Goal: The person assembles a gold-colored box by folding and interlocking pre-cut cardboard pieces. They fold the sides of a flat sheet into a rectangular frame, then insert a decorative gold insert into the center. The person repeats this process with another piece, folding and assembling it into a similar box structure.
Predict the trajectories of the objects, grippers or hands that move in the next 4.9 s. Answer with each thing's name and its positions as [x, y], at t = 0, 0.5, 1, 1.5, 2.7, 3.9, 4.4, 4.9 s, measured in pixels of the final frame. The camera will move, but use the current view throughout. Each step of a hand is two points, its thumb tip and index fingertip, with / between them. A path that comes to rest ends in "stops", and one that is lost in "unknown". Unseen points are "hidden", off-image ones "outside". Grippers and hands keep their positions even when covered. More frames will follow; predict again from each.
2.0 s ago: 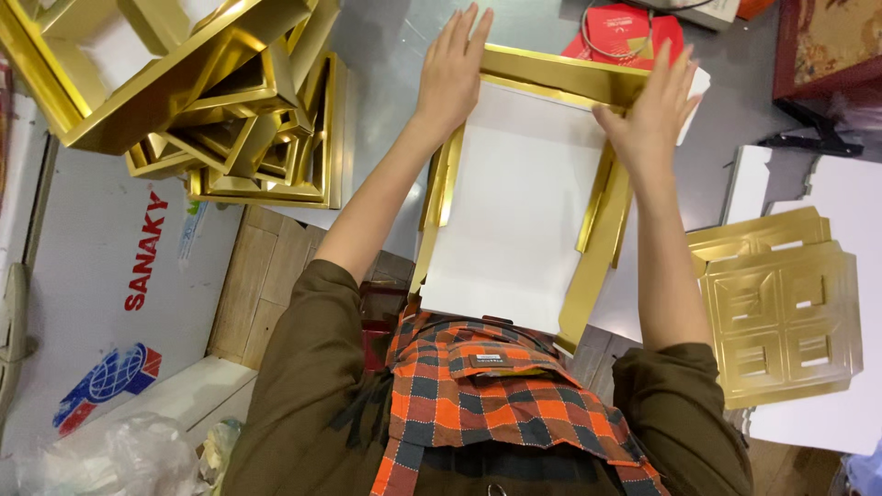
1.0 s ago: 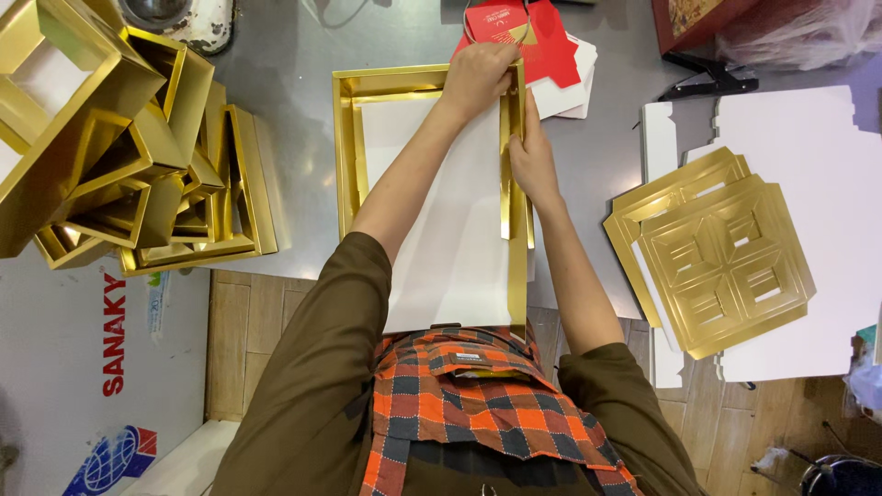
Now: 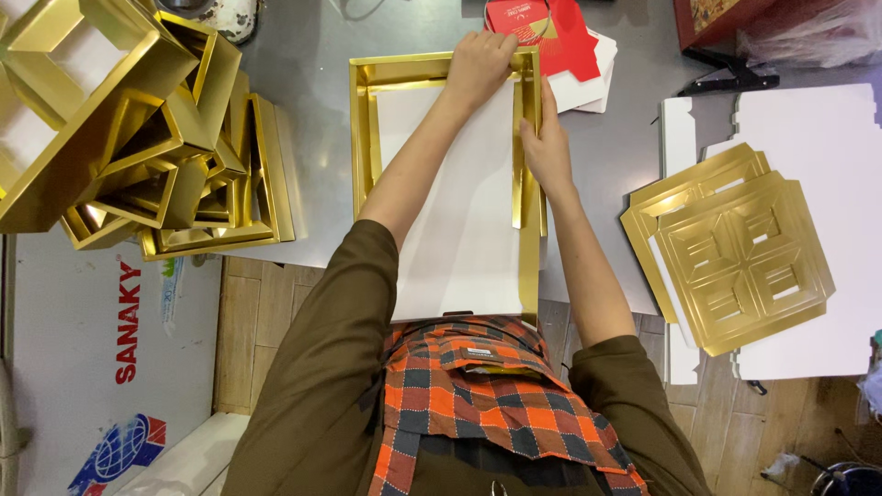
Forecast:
gold cardboard box with white base: [446, 158] [457, 159] [468, 148] [466, 152] [475, 151] [471, 145] [478, 142] [472, 148]
left hand: [505, 61]/[510, 44] [376, 183]/[380, 159] [398, 59]/[406, 43] [385, 150]/[407, 131] [404, 199]/[411, 174] [437, 224]/[444, 214] [465, 226]/[472, 217] [438, 242]/[443, 225]
right hand: [527, 120]/[552, 72] [538, 237]/[533, 213] [527, 203]/[515, 179] [529, 259]/[521, 233] [504, 227]/[521, 236] [488, 220]/[494, 219] [486, 234]/[493, 220] [483, 232]/[484, 223]

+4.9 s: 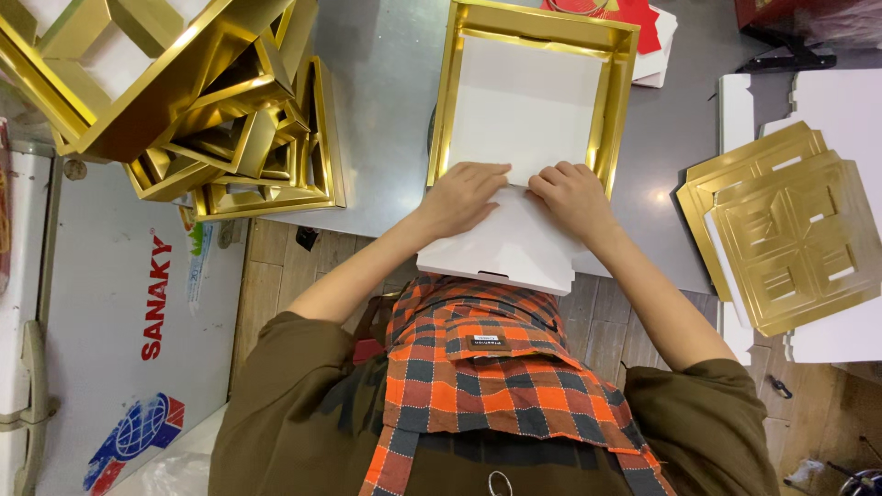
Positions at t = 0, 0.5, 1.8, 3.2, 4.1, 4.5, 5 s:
gold cardboard box with white base: [531, 105] [537, 107] [516, 104] [484, 116] [510, 163] [514, 175] [512, 193]
left hand: [489, 201]/[497, 182] [418, 211]/[413, 207] [502, 231]/[506, 203] [548, 107]/[571, 126] [483, 85]/[491, 48] [461, 77]/[468, 71] [448, 107]/[462, 85]
right hand: [534, 195]/[536, 186] [603, 242]/[616, 230] [620, 175]/[659, 154] [541, 144]/[585, 106] [556, 108]/[570, 76] [593, 99]/[594, 90] [604, 119]/[602, 112]

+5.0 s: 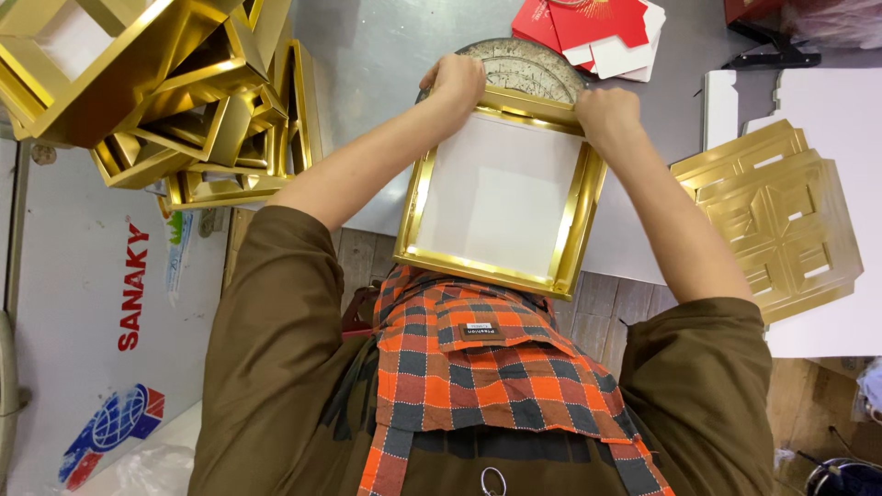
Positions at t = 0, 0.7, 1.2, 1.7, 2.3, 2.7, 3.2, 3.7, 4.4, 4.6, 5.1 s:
gold cardboard box with white base: [503, 190] [503, 185] [497, 190] [503, 189] [500, 192] [514, 194] [438, 7] [499, 60] [450, 86] [443, 78] [443, 78]
gold four-window insert sheet: [779, 237] [779, 237] [779, 237] [779, 237] [779, 237] [779, 237] [779, 237] [779, 237] [774, 252] [778, 260] outside
left hand: [439, 101]/[454, 79] [448, 92]/[465, 72] [447, 96]/[462, 77] [456, 101]/[467, 74] [423, 79]/[444, 85] [415, 107]/[428, 105] [226, 107]/[238, 75] [323, 113]/[297, 77] [449, 152]/[428, 108] [554, 219]/[550, 186] [727, 270]/[730, 227]
right hand: [596, 117]/[594, 110] [596, 121]/[590, 100] [588, 114]/[580, 102] [583, 123]/[597, 103] [626, 111]/[604, 105] [630, 103]/[618, 106] [570, 26]/[558, 3] [572, 135]/[558, 112] [647, 270]/[689, 231] [653, 267]/[697, 227] [704, 291]/[774, 250]

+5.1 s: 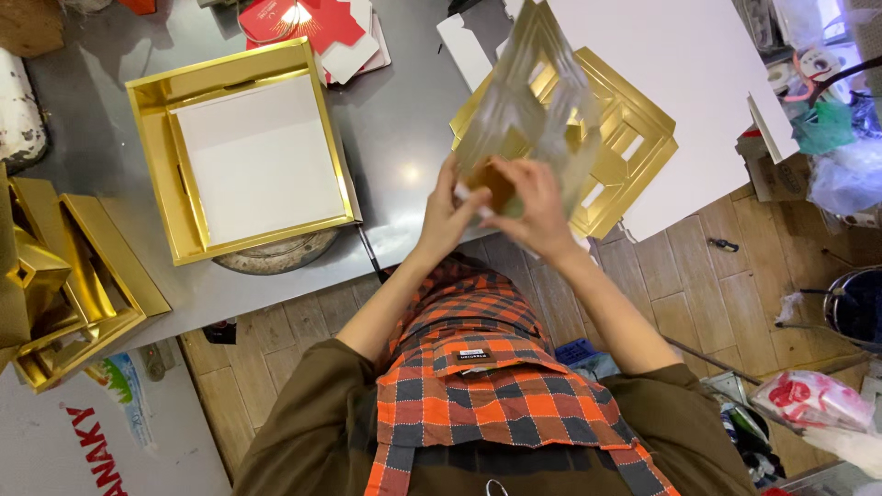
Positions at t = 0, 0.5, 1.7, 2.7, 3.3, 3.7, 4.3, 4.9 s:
gold four-window insert sheet: [531, 117] [590, 178] [553, 205] [590, 205] [557, 211] [557, 216] [554, 216] [563, 200]
left hand: [485, 193]/[470, 155] [460, 126]/[432, 99] [566, 174]/[544, 160] [565, 160]/[562, 139] [581, 153]/[554, 108] [582, 152]/[558, 126] [522, 149]/[503, 136] [454, 97]/[443, 84]
right hand: [488, 218]/[503, 156] [663, 93]/[660, 81] [618, 169]/[629, 157] [564, 178]/[558, 151] [617, 141]/[595, 113] [620, 126]/[622, 129] [630, 123]/[623, 128] [661, 121]/[655, 127]

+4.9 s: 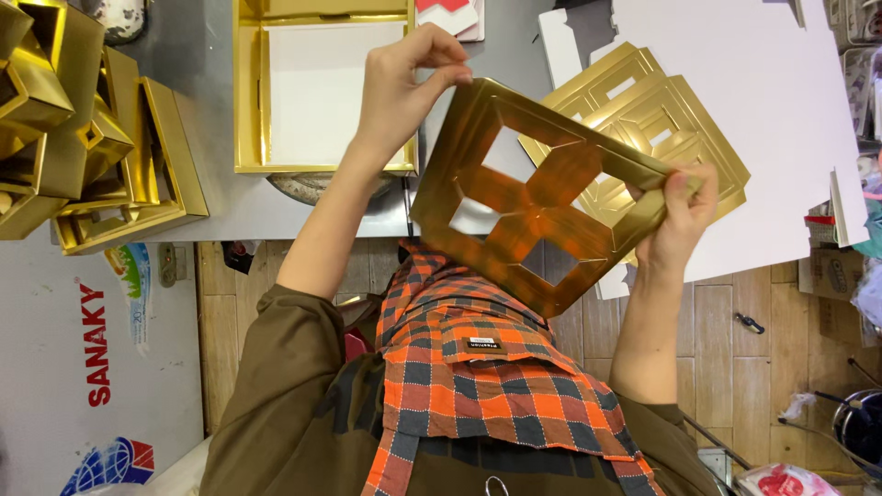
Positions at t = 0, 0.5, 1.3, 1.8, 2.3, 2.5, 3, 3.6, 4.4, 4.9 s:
gold four-window insert sheet: [535, 209] [482, 205] [483, 222] [510, 214] [515, 211] [514, 210] [459, 225] [467, 236] [503, 232] [503, 222]
left hand: [478, 78]/[471, 60] [531, 95]/[547, 58] [552, 181]/[552, 146] [541, 162]/[513, 140] [503, 142]/[482, 124] [496, 124]/[474, 107] [517, 135]/[494, 102] [553, 187]/[519, 159] [513, 191]/[501, 151] [497, 154]/[473, 141]
right hand: [683, 171]/[676, 176] [657, 199]/[641, 155] [582, 161]/[589, 161] [625, 156]/[621, 158] [649, 161]/[641, 160] [660, 163]/[647, 163] [613, 206]/[601, 168] [566, 180]/[588, 143] [599, 168]/[599, 171] [634, 151]/[621, 158]

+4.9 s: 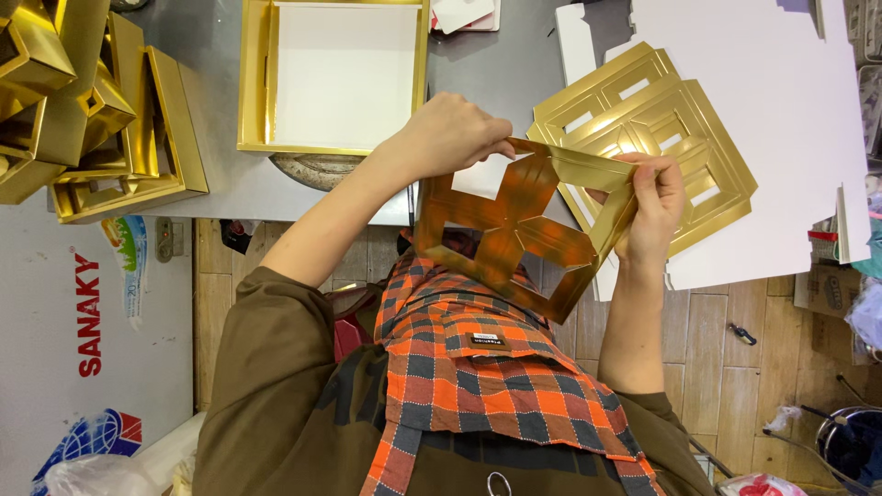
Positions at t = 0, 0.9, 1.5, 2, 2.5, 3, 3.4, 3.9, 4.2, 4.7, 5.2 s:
gold four-window insert sheet: [510, 223] [516, 218] [503, 187] [484, 212] [490, 119] [497, 120] [488, 147] [480, 208] [480, 215] [479, 199] [498, 113]
left hand: [510, 156]/[486, 141] [495, 97]/[483, 87] [468, 92]/[460, 77] [524, 121]/[548, 73] [542, 140]/[504, 89] [538, 128]/[532, 104] [532, 157]/[524, 164] [544, 218]/[531, 181] [535, 139]/[528, 112] [561, 131]/[576, 107] [552, 118]/[549, 70]
right hand: [646, 162]/[632, 168] [664, 157]/[646, 164] [650, 178]/[638, 185] [567, 134]/[576, 107] [597, 140]/[606, 132] [594, 175]/[605, 165] [579, 158]/[620, 117] [571, 150]/[577, 143] [570, 161]/[576, 154] [572, 144]/[604, 103] [600, 148]/[603, 151]

